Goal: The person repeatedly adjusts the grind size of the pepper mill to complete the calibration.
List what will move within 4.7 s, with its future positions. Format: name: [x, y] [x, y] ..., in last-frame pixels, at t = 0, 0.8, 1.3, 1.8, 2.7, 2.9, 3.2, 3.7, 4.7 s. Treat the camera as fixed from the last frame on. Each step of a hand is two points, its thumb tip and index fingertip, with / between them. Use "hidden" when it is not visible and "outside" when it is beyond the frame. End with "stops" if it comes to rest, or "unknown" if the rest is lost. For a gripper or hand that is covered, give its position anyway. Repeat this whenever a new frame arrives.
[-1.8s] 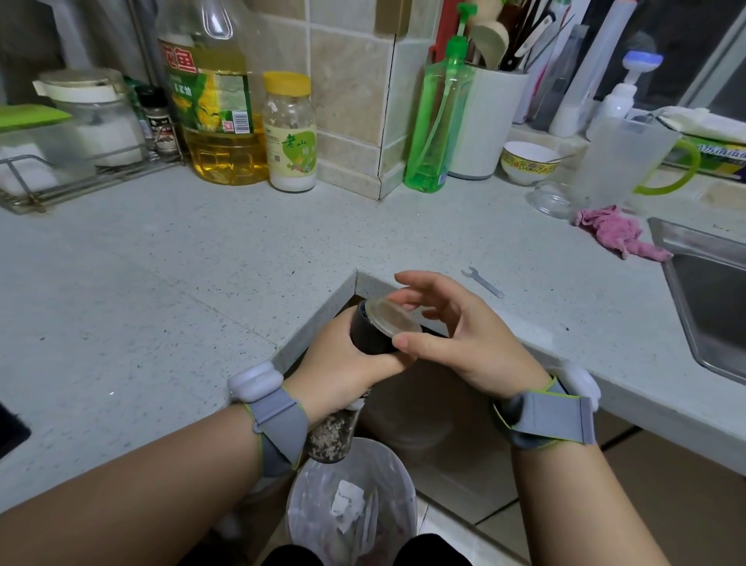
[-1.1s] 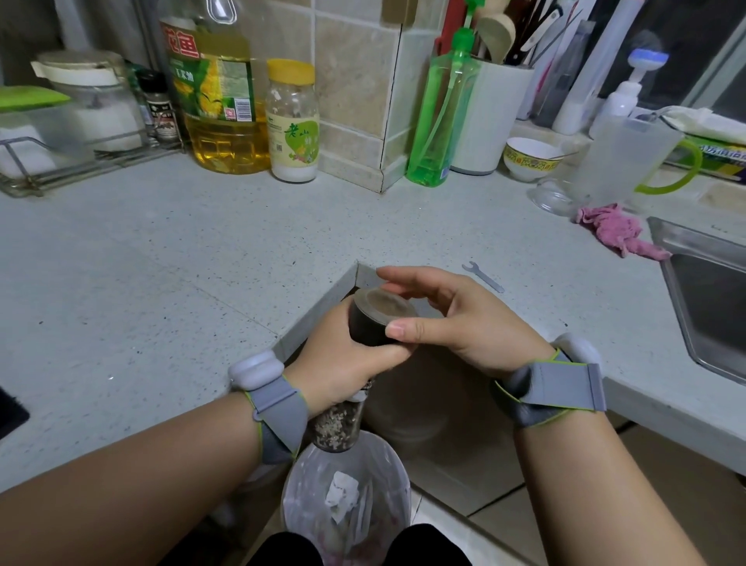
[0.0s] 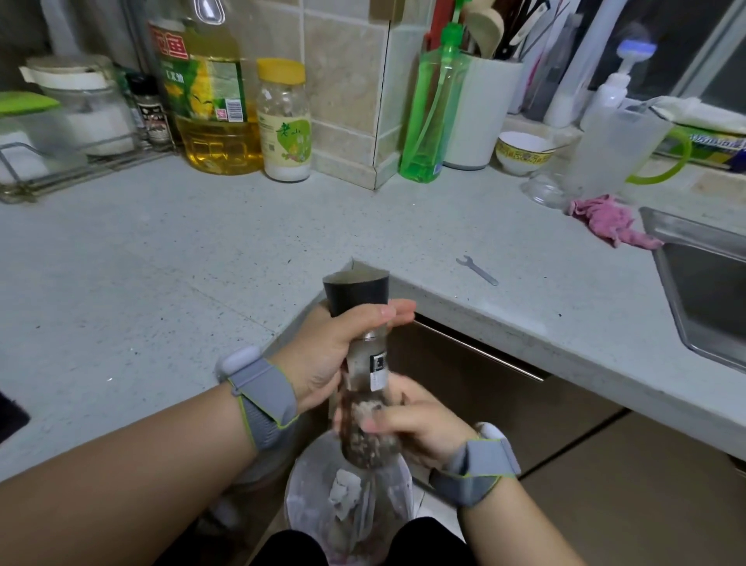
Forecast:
glass pepper grinder with black head: [365, 371] [386, 369] [462, 338] [444, 309] [432, 282] [438, 299] [427, 284] [426, 295] [434, 315]
round translucent grinder lid: [356, 275] [367, 292] hidden hidden hidden hidden hidden hidden hidden
left hand: [398, 315]/[408, 306] [406, 335]/[413, 305] [416, 333]/[417, 328] [427, 400]/[443, 379] [433, 385]/[424, 333] [428, 410]/[440, 376] [425, 388]/[424, 362] [420, 405]/[428, 382] [415, 423]/[434, 402]
right hand: [350, 430]/[336, 401] [397, 406]/[370, 376] [501, 316]/[507, 293] [459, 256]/[401, 222] [409, 296]/[398, 263] [411, 327]/[393, 297] [387, 290]/[395, 285] [388, 323]/[371, 287] [407, 321]/[380, 262]

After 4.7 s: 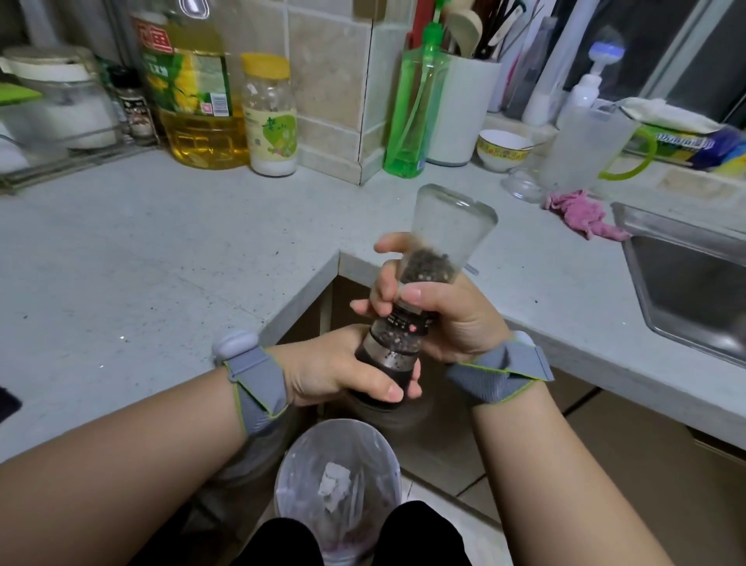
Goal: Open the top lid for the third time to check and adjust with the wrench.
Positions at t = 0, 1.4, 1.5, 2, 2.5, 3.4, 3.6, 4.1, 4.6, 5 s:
glass pepper grinder with black head: [417, 298] [399, 351] [392, 347] [370, 358] [363, 369] [373, 343] [369, 349] [364, 346] [344, 402] [320, 447]
round translucent grinder lid: hidden [413, 310] [411, 306] [407, 300] [420, 306] [457, 324] [413, 332] [391, 370] [443, 329] [403, 367]
left hand: [400, 399]/[418, 381] [419, 357]/[414, 289] [414, 346]/[414, 284] [387, 307]/[412, 312] [386, 313]/[383, 345] [355, 276]/[418, 288] [371, 278]/[416, 309] [347, 278]/[400, 330] [390, 305]/[388, 372] [385, 392]/[333, 420]
right hand: [392, 300]/[366, 248] [402, 363]/[376, 356] [387, 357]/[348, 352] [433, 297]/[414, 278] [385, 301]/[391, 311] [463, 290]/[424, 288] [439, 324]/[385, 310] [409, 359]/[371, 338] [473, 296]/[427, 307] [410, 336]/[387, 367]

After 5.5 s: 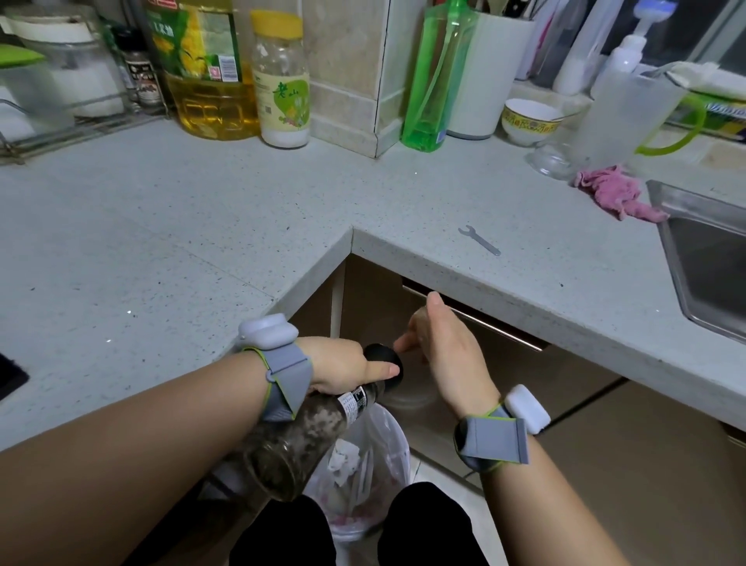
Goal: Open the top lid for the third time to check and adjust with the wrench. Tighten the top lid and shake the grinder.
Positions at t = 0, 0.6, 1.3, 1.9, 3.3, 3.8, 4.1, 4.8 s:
glass pepper grinder with black head: [332, 414] [373, 306] [388, 308] [378, 295] [380, 292] [359, 303] [354, 312] [354, 327]
round translucent grinder lid: [411, 272] [403, 200] [404, 219] [404, 219] [404, 219] [404, 219] [404, 219] [398, 208]
small metal wrench: [479, 240] [478, 237] [477, 234] [476, 226] [415, 274] [484, 251] hidden hidden
left hand: [392, 357]/[356, 372] [426, 304]/[407, 264] [429, 320]/[419, 274] [427, 298]/[405, 254] [424, 298]/[404, 257] [407, 281]/[390, 256] [407, 280]/[389, 261] [406, 280]/[388, 269]
right hand: [433, 294]/[406, 330] [386, 204]/[402, 205] [478, 234]/[485, 238] [486, 229]/[485, 227] [422, 271]/[430, 277] [490, 247]/[488, 250] [465, 238]/[471, 238] [386, 231]/[400, 196]

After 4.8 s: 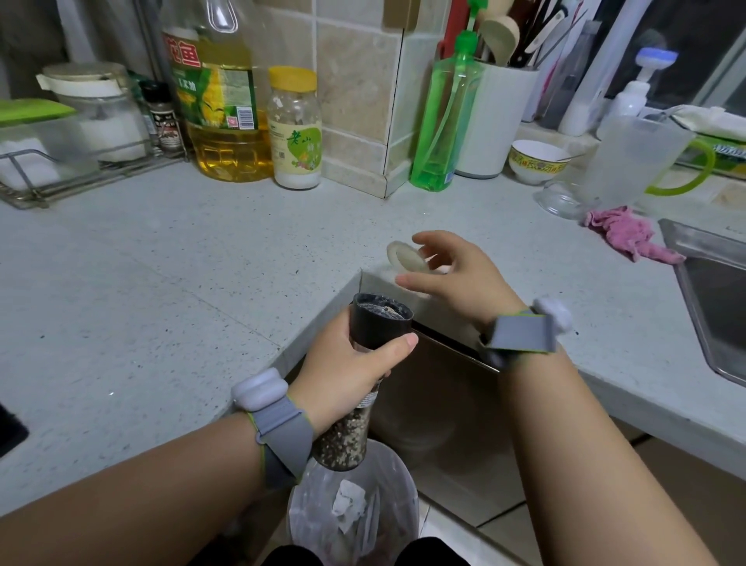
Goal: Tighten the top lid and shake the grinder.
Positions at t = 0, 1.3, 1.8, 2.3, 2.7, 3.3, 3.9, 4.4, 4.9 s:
glass pepper grinder with black head: [361, 383] [367, 389] [370, 382] [378, 372] [451, 358] [460, 344] [442, 309] [452, 368] [409, 388]
round translucent grinder lid: [407, 259] [368, 297] [381, 298] [359, 283] hidden hidden hidden hidden [411, 357]
left hand: [415, 334]/[396, 321] [411, 333]/[411, 320] [413, 335]/[409, 323] [401, 308]/[396, 319] [360, 279]/[381, 289] [430, 462]/[455, 438] [423, 394]/[407, 365] [407, 410]/[399, 358] [443, 399]/[424, 336]
right hand: [394, 280]/[409, 243] [378, 299]/[360, 289] [421, 283]/[378, 272] [372, 470]/[379, 392] [520, 422]/[514, 349] [495, 266]/[468, 213] [405, 280]/[427, 283] [488, 333]/[490, 328] [421, 372]/[393, 393]

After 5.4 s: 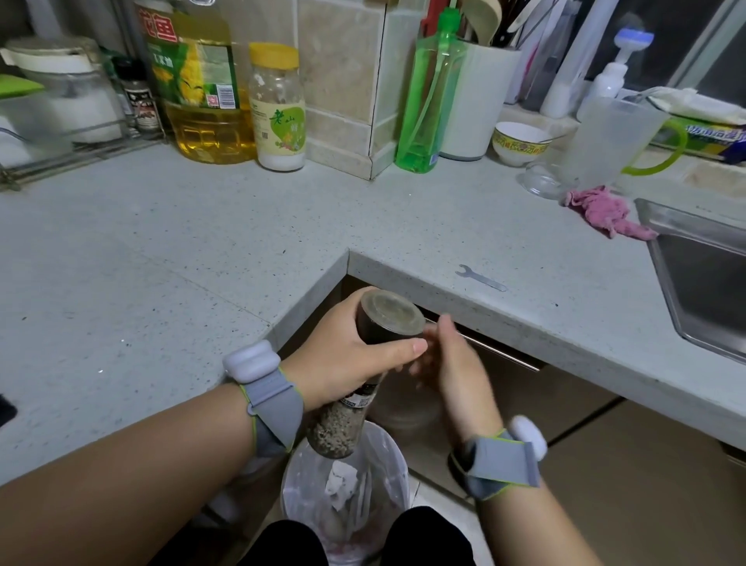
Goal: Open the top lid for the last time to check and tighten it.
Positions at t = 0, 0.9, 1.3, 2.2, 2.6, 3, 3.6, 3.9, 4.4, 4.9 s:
glass pepper grinder with black head: [364, 379] [366, 372] [377, 347] [359, 397] [334, 436] [343, 431] [337, 439] [339, 424] [341, 420] [353, 406]
round translucent grinder lid: [392, 312] [417, 297] [478, 352] [453, 335] [437, 379] [439, 361] [431, 366] [412, 359] [412, 343] [411, 327]
left hand: [422, 348]/[406, 315] [418, 330]/[411, 321] [419, 352]/[396, 303] [432, 325]/[409, 321] [411, 380]/[377, 409] [397, 376]/[377, 403] [402, 385]/[382, 392] [415, 397]/[395, 342] [406, 394]/[400, 333] [413, 379]/[415, 301]
right hand: [435, 310]/[403, 337] [424, 286]/[445, 333] [494, 329]/[445, 302] [460, 304]/[414, 316] [440, 349]/[422, 371] [441, 329]/[413, 364] [437, 332]/[408, 374] [403, 327]/[389, 364] [412, 323]/[388, 374] [411, 374]/[377, 321]

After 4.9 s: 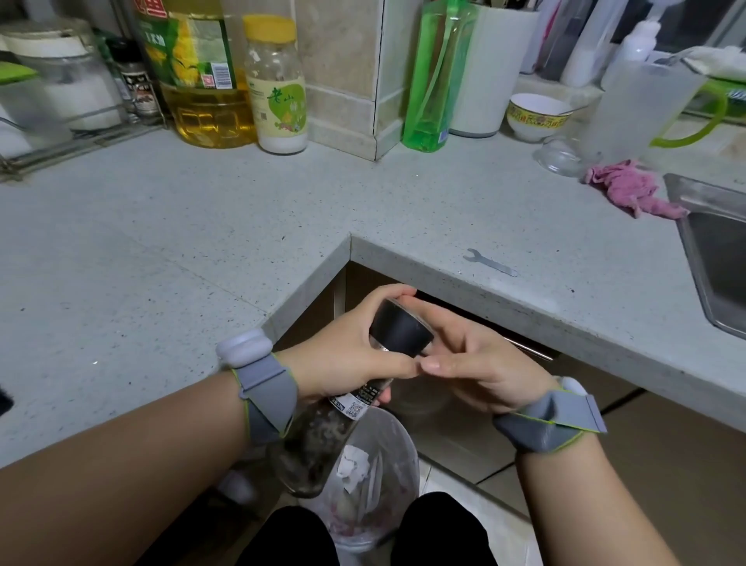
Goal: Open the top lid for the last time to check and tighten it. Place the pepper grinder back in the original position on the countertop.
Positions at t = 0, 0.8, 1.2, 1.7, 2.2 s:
glass pepper grinder with black head: [352, 397] [350, 364] [256, 223] outside outside
round translucent grinder lid: [413, 315] [361, 261] [195, 76] outside outside
left hand: [415, 369]/[418, 287] [336, 247]/[358, 258] [140, 63]/[190, 103] outside outside
right hand: [411, 365]/[377, 309] [337, 412]/[344, 343] [273, 359]/[288, 295] [35, 342]/[91, 237] [67, 327]/[126, 261]

